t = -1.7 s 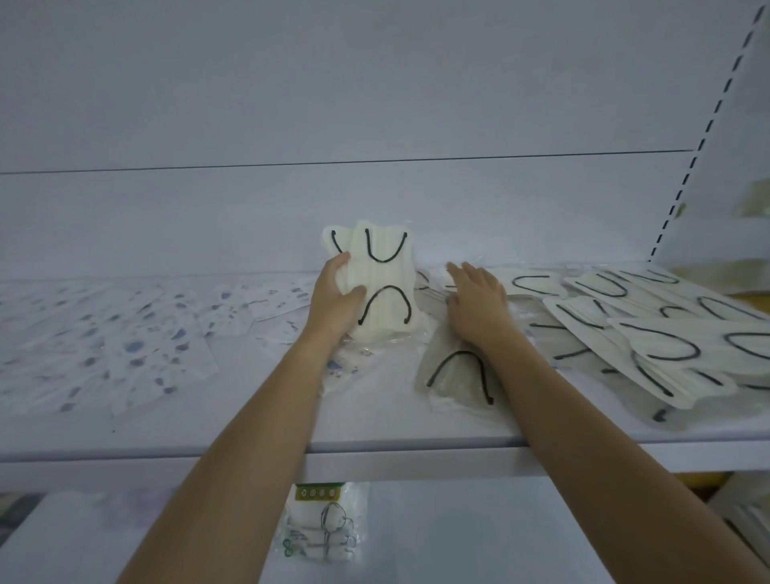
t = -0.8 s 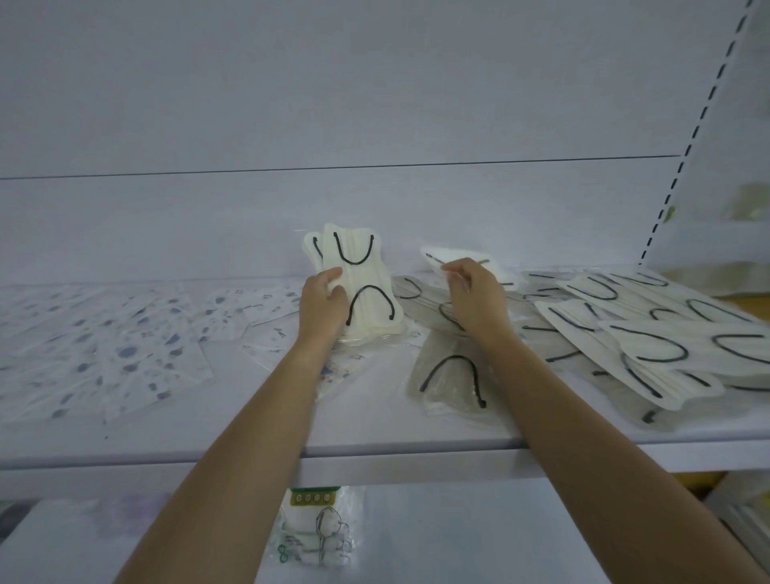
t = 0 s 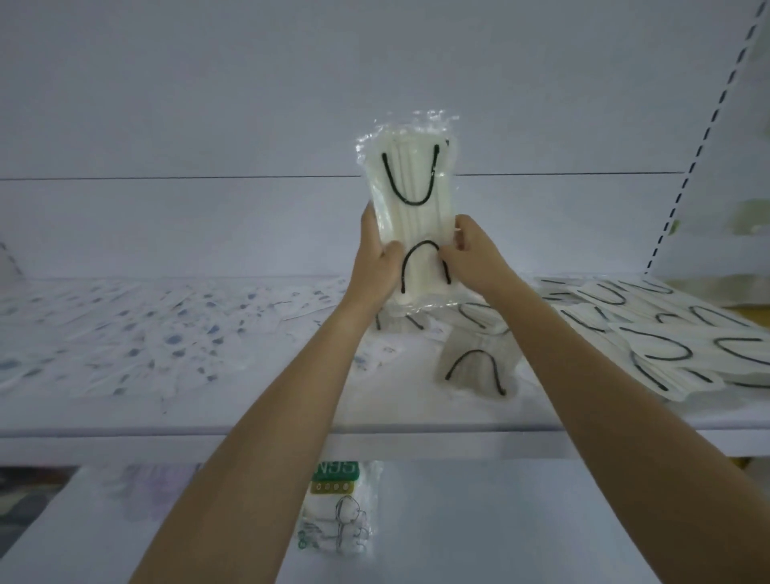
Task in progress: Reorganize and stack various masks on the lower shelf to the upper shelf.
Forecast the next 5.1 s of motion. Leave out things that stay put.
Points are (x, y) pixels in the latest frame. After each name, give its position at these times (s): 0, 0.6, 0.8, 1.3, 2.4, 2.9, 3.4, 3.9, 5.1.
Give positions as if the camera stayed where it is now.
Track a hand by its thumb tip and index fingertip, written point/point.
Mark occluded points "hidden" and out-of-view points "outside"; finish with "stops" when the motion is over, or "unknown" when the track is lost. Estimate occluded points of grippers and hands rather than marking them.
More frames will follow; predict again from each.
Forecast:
stack of cream masks with black loops: (414, 219) (203, 541) outside outside (225, 444) (223, 466) stops
stack of cream masks with black loops: (700, 348) (700, 348) (700, 348) (700, 348) (700, 348) (700, 348) (700, 348) (700, 348) (683, 326)
left hand: (393, 250)/(382, 200) (196, 571)/(172, 496) outside outside (202, 472)/(213, 457) (136, 533)/(156, 498) (175, 579)/(216, 543) (488, 416)/(496, 372) (616, 287)/(604, 275)
right hand: (442, 243)/(437, 230) (227, 571)/(228, 541) outside outside (232, 463)/(242, 445) (203, 517)/(210, 482) (168, 493)/(190, 434) (600, 424)/(606, 372) (682, 315)/(669, 285)

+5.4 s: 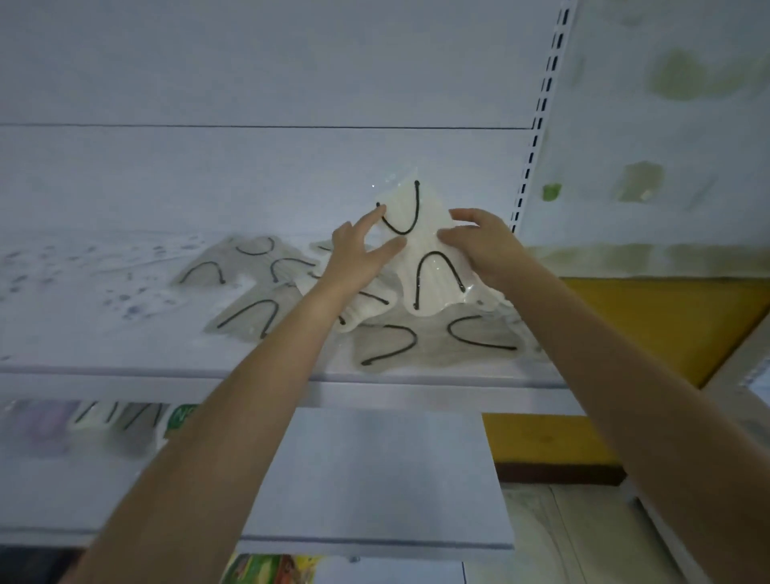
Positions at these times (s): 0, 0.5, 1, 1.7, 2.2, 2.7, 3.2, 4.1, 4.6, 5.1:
stack of cream masks with black loops: (423, 244) (376, 243) (376, 254) (360, 242) (353, 208) (239, 232) (235, 241) outside outside (65, 396)
cream mask with black loops: hidden (449, 273) (383, 255) hidden hidden hidden hidden hidden hidden hidden
cream mask with black loops: hidden hidden hidden (441, 242) (370, 214) hidden hidden hidden hidden hidden
cream mask with black loops: (349, 307) (349, 307) (349, 307) (349, 307) (349, 307) (313, 296) (303, 202) hidden hidden hidden
left hand: (407, 237)/(388, 204) (354, 257)/(359, 229) (373, 240)/(365, 234) (343, 246)/(344, 226) (338, 240)/(324, 195) (223, 265)/(223, 228) (216, 265)/(222, 229) outside outside (36, 426)/(51, 401)
right hand: (436, 232)/(443, 217) (480, 278)/(490, 277) (400, 233)/(398, 239) (448, 231)/(447, 219) (383, 249)/(388, 233) (320, 294)/(350, 270) (343, 210)/(350, 183) outside outside (85, 417)/(105, 394)

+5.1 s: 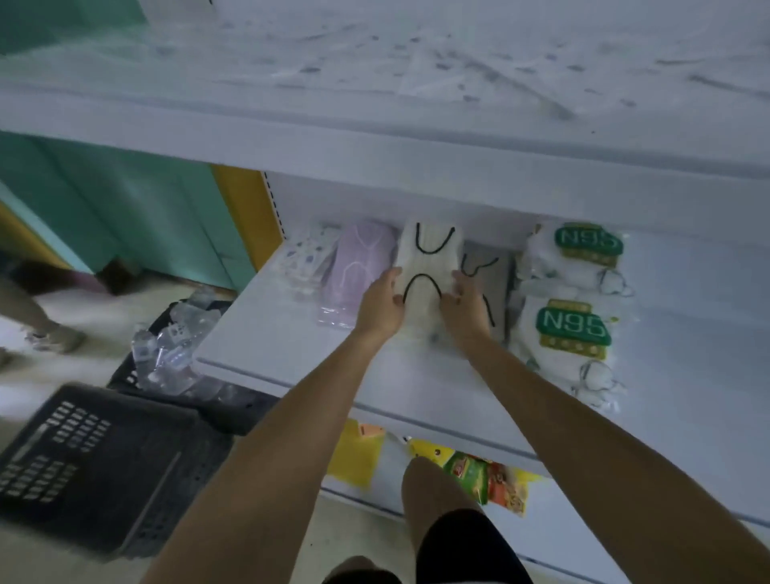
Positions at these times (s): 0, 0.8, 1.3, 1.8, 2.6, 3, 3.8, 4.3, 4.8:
stack of cream masks with black loops: (426, 267) (422, 288) stops
left hand: (394, 296)/(396, 269) (366, 345)/(369, 320) (360, 314)/(372, 290) outside outside outside outside outside outside
right hand: (449, 297)/(455, 272) (433, 329)/(433, 291) (338, 158)/(310, 70) outside outside outside outside outside outside

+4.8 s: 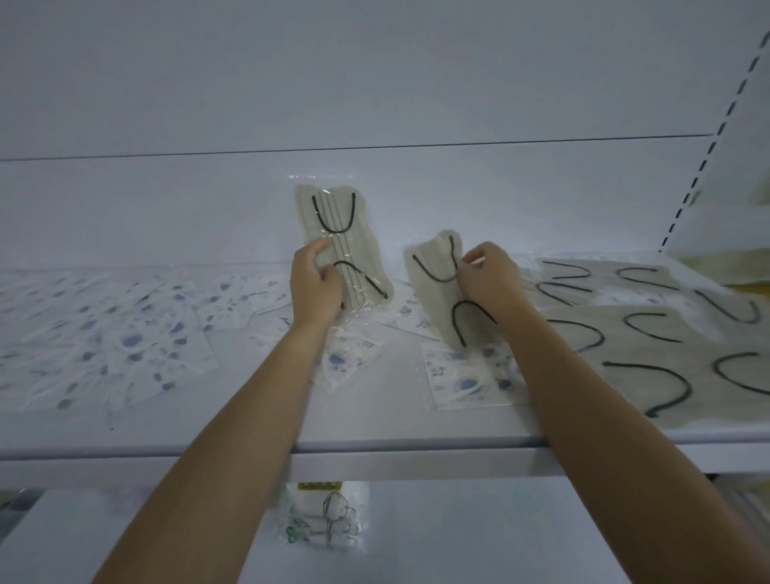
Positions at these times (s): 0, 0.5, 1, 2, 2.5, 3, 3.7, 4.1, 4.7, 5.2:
stack of grey masks with black loops: (342, 247) (411, 255) (488, 295) (456, 300) (453, 293) (436, 293) (439, 294) (444, 290) (544, 233) (633, 318)
grey mask with black loops: (450, 289) (419, 260) hidden hidden hidden hidden hidden hidden hidden hidden
grey mask with black loops: (698, 380) (698, 380) (683, 361) (525, 274) hidden hidden hidden hidden hidden hidden
grey mask with black loops: hidden hidden hidden hidden (537, 310) (537, 275) hidden hidden hidden hidden
grey mask with black loops: hidden hidden hidden hidden hidden hidden (526, 285) (518, 247) hidden hidden
grey mask with black loops: hidden (746, 330) (746, 330) (746, 330) (746, 330) (746, 330) (746, 330) (746, 330) (746, 330) (716, 321)
left hand: (322, 269)/(327, 238) (383, 268)/(381, 230) (448, 303)/(457, 268) (435, 285)/(430, 272) (422, 320)/(426, 280) (405, 322)/(408, 278) (410, 318)/(408, 279) (426, 296)/(420, 274) (502, 286)/(502, 219) (600, 335)/(590, 293)
right hand: (464, 265)/(465, 256) (438, 248)/(457, 236) (548, 351)/(547, 347) (548, 305)/(559, 273) (541, 327)/(564, 338) (587, 287)/(568, 266) (549, 312)/(570, 297) (556, 266)/(548, 284) (669, 297)/(683, 274) outside

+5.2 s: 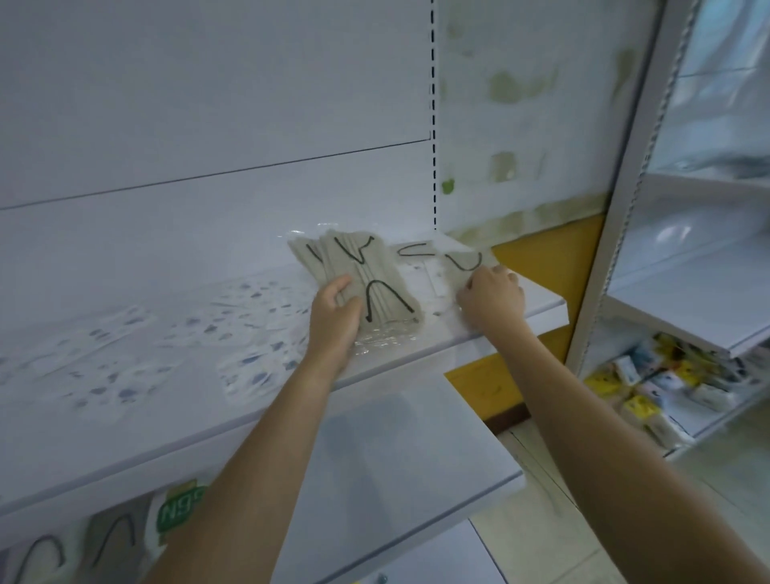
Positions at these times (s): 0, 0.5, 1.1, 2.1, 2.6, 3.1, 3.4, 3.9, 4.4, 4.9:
stack of grey masks with black loops: (367, 283) (365, 277) (336, 248) (302, 241) (238, 234) outside outside (48, 554) (103, 504) (39, 579)
grey mask with black loops: (469, 271) (447, 235) (337, 245) hidden hidden hidden hidden hidden hidden hidden
grey mask with black loops: (411, 250) (411, 250) (411, 250) (334, 220) hidden hidden hidden hidden hidden hidden
left hand: (354, 302)/(347, 272) (358, 277)/(367, 268) (329, 267)/(309, 216) (302, 241)/(302, 239) (218, 271)/(165, 212) outside outside outside (87, 535)/(86, 525) outside
right hand: (471, 287)/(479, 282) (462, 258)/(462, 260) (370, 257)/(365, 239) (348, 234)/(366, 248) (263, 237)/(275, 201) outside outside (74, 577)/(97, 512) (101, 533)/(116, 506) outside

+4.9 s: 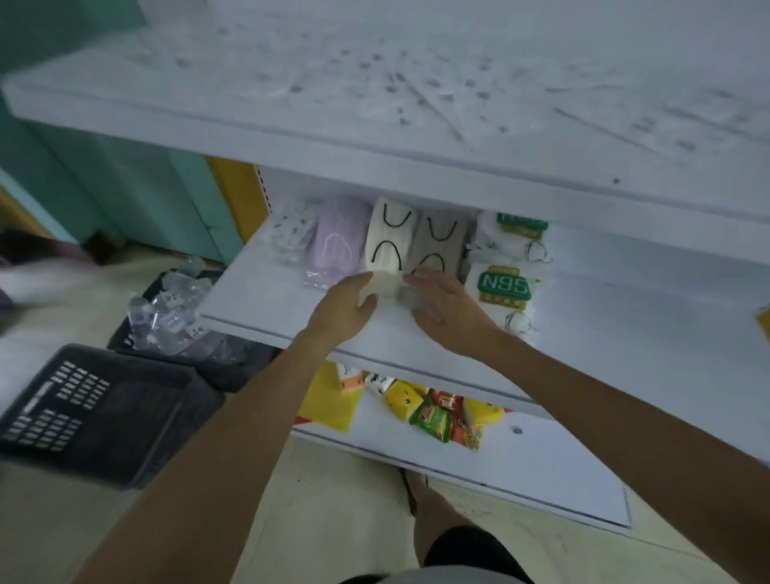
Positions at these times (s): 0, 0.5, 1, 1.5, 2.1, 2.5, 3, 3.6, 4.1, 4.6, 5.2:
bunch of white blue-patterned masks: hidden hidden (148, 14) (155, 51) outside outside outside outside outside outside outside
white blue-patterned mask: hidden hidden hidden outside (191, 7) outside hidden hidden hidden hidden hidden
white blue-patterned mask: hidden hidden hidden hidden hidden hidden (299, 33) outside hidden hidden hidden
white blue-patterned mask: hidden hidden hidden (288, 102) (288, 102) (288, 102) (288, 102) (288, 102) (293, 93) (278, 62) outside
left hand: (373, 296)/(367, 273) (375, 126)/(384, 97) (309, 65)/(316, 62) (159, 50)/(111, 20) outside outside outside outside (187, 1)/outside outside outside
right hand: (411, 306)/(405, 275) (466, 116)/(462, 79) (442, 49)/(443, 39) (248, 21)/(259, 15) (194, 38)/(232, 33) outside (290, 7)/(317, 9) outside (243, 61)/(284, 36) (247, 32)/(286, 35) outside

